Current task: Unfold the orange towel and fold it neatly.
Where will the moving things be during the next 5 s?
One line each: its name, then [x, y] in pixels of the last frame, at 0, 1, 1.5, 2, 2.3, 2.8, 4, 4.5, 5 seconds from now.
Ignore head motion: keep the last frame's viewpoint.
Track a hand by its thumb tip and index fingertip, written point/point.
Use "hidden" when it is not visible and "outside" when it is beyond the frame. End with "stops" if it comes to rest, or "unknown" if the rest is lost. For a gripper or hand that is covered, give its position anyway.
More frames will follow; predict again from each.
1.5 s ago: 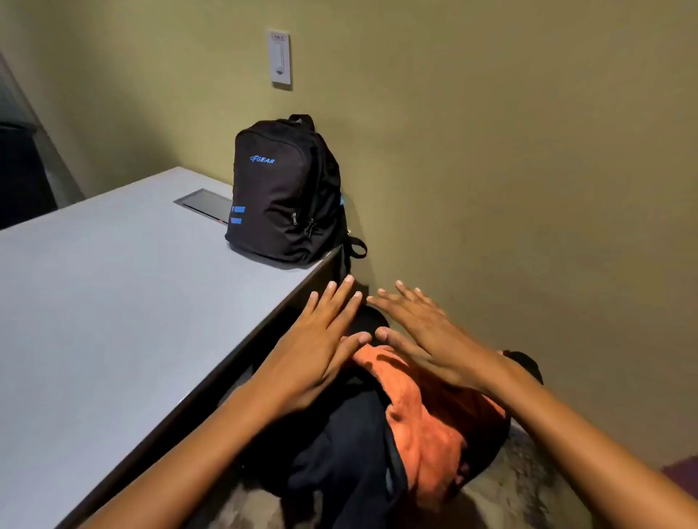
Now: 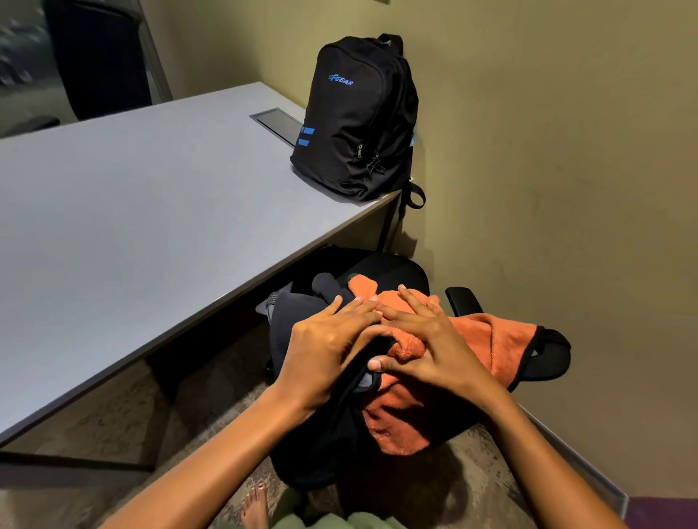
orange and gray towel: [420, 382] [423, 346] [433, 273] [401, 125] [293, 57] outside outside outside [11, 139]
black clothing: [322, 414] [341, 360] [368, 330] [297, 214] [177, 133] outside outside outside outside
left hand: [381, 328]/[386, 313] [365, 306]/[383, 285] [370, 271]/[388, 220] [334, 181]/[320, 37] [242, 118]/outside outside outside outside [5, 188]/outside
right hand: [371, 363]/[363, 311] [389, 373]/[395, 251] [412, 290]/[389, 235] [381, 123]/[344, 65] [262, 17]/outside outside outside outside [40, 190]/outside

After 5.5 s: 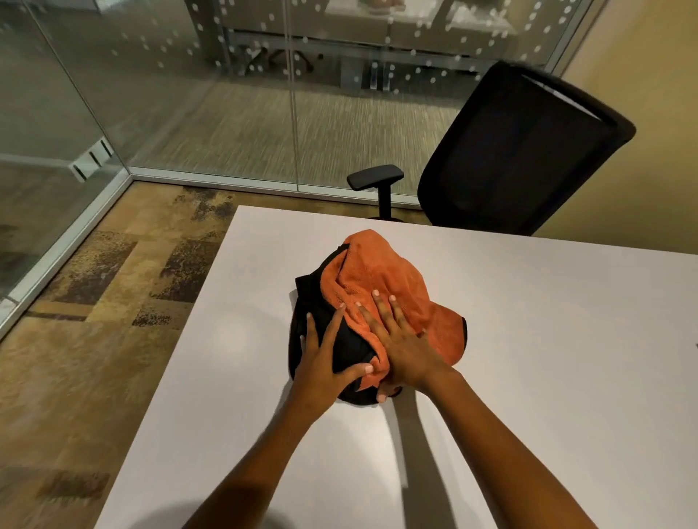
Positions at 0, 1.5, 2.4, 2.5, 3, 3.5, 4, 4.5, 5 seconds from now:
orange and gray towel: [382, 289] [381, 259] [487, 332] [519, 363] outside outside hidden outside outside
left hand: [380, 365]/[340, 304] [348, 266]/[338, 266] [454, 277]/[439, 222] [460, 272]/[434, 248] [407, 371]/[347, 296] outside unknown
right hand: [370, 393]/[366, 300] [348, 313]/[370, 275] [530, 242]/[508, 221] [556, 245]/[525, 227] [622, 496]/[613, 436] outside unknown

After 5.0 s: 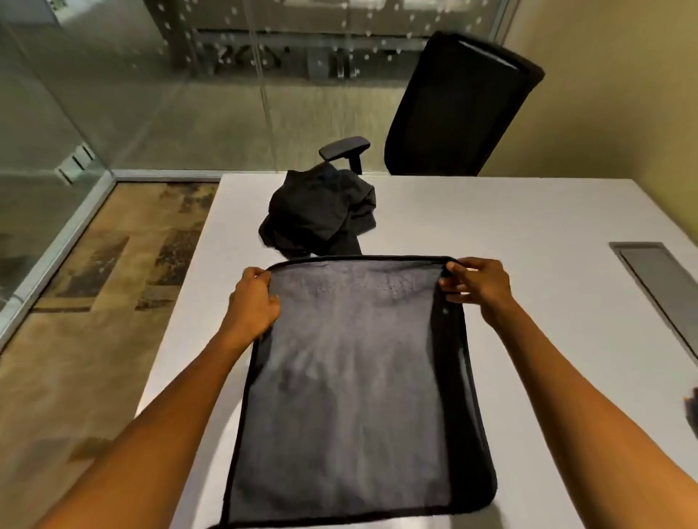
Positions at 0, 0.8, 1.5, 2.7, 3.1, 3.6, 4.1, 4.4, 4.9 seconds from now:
orange and gray towel: [358, 382] [355, 359] [355, 359] [356, 368] [355, 359] [362, 327] [354, 308] stops
left hand: [274, 297]/[269, 278] [315, 304]/[290, 276] [338, 395]/[309, 350] [265, 482]/[290, 453] [263, 393]/[266, 381] [267, 283]/[263, 286] [262, 266]/[253, 269] [296, 274]/[276, 256] [331, 340]/[306, 290]
right hand: [447, 266]/[449, 268] [379, 290]/[404, 262] [356, 391]/[384, 338] [463, 465]/[442, 437] [461, 409]/[460, 385] [443, 283]/[444, 279] [415, 254]/[426, 258] [402, 256]/[415, 236] [345, 304]/[360, 270]

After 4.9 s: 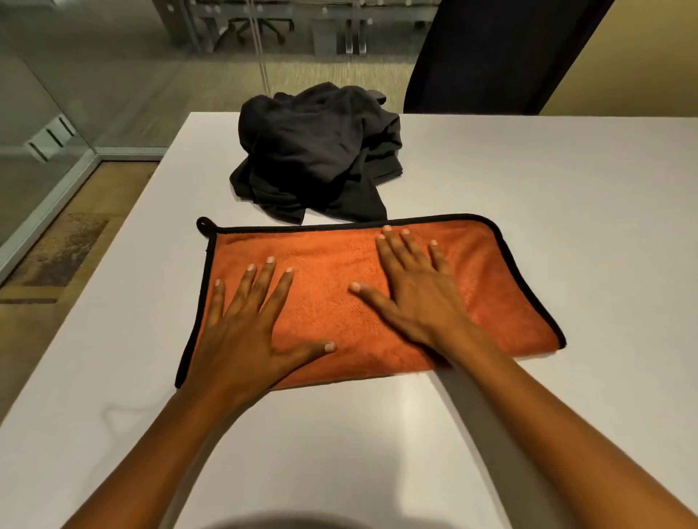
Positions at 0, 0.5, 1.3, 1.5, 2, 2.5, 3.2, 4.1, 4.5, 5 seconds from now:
orange and gray towel: [360, 300] [360, 300] [358, 315] [319, 314] [281, 299] [264, 306] [252, 321] [256, 342] stops
left hand: [330, 348]/[289, 261] [323, 339]/[284, 261] [221, 378]/[191, 330] [193, 376]/[187, 339] [182, 377]/[186, 344] [178, 372]/[176, 338] [179, 381]/[207, 339] [236, 388]/[233, 323] [248, 378]/[215, 320] [263, 399]/[219, 314]
right hand: [356, 284]/[380, 231] [437, 261]/[471, 226] [480, 292]/[499, 299] [412, 233]/[431, 232] [199, 318]/[206, 293] [192, 355]/[183, 317] [341, 364]/[330, 332] [254, 351]/[290, 263] [266, 304]/[305, 234] [309, 313]/[310, 265]

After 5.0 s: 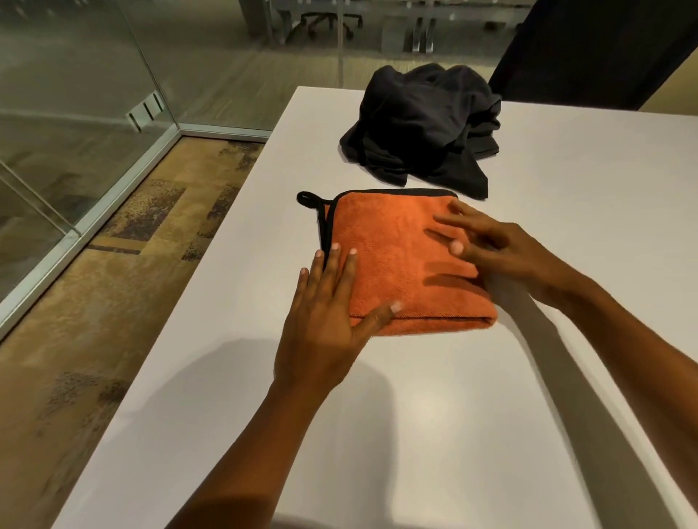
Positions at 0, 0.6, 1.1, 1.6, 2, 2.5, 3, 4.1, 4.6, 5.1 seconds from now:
orange and gray towel: [406, 260] [409, 273] [439, 267] [441, 239] [439, 242] [439, 242] [441, 271] outside outside outside
left hand: [397, 310]/[353, 244] [340, 337]/[359, 305] [378, 316]/[380, 276] [372, 202]/[356, 186] [415, 207]/[402, 160] [419, 256]/[391, 218] [409, 239]/[350, 221] outside outside outside
right hand: [441, 246]/[431, 213] [488, 317]/[486, 301] [518, 233]/[523, 241] [492, 194]/[501, 227] [464, 188]/[479, 157] [410, 244]/[417, 211] [449, 296]/[488, 255] outside outside outside

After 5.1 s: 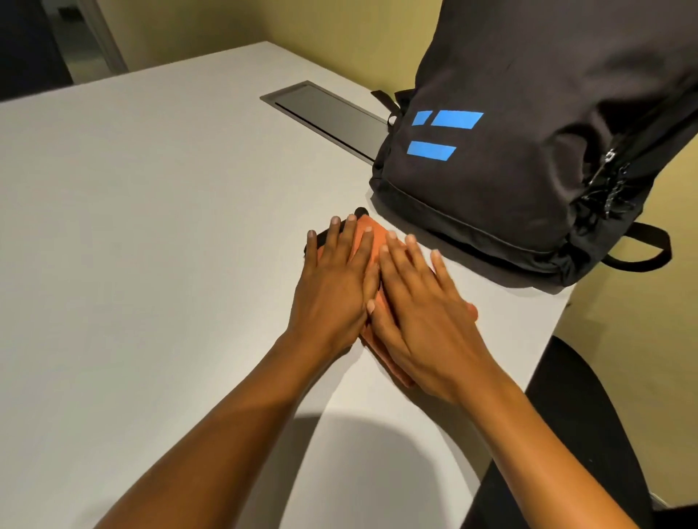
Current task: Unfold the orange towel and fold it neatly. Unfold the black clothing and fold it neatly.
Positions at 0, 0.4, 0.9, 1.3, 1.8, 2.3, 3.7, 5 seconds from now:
left hand: [388, 277]/[370, 218] [378, 273]/[364, 227] [124, 233]/[111, 187] outside outside outside unknown
right hand: [374, 292]/[384, 234] [373, 315]/[385, 254] [132, 264]/[127, 205] outside outside outside unknown

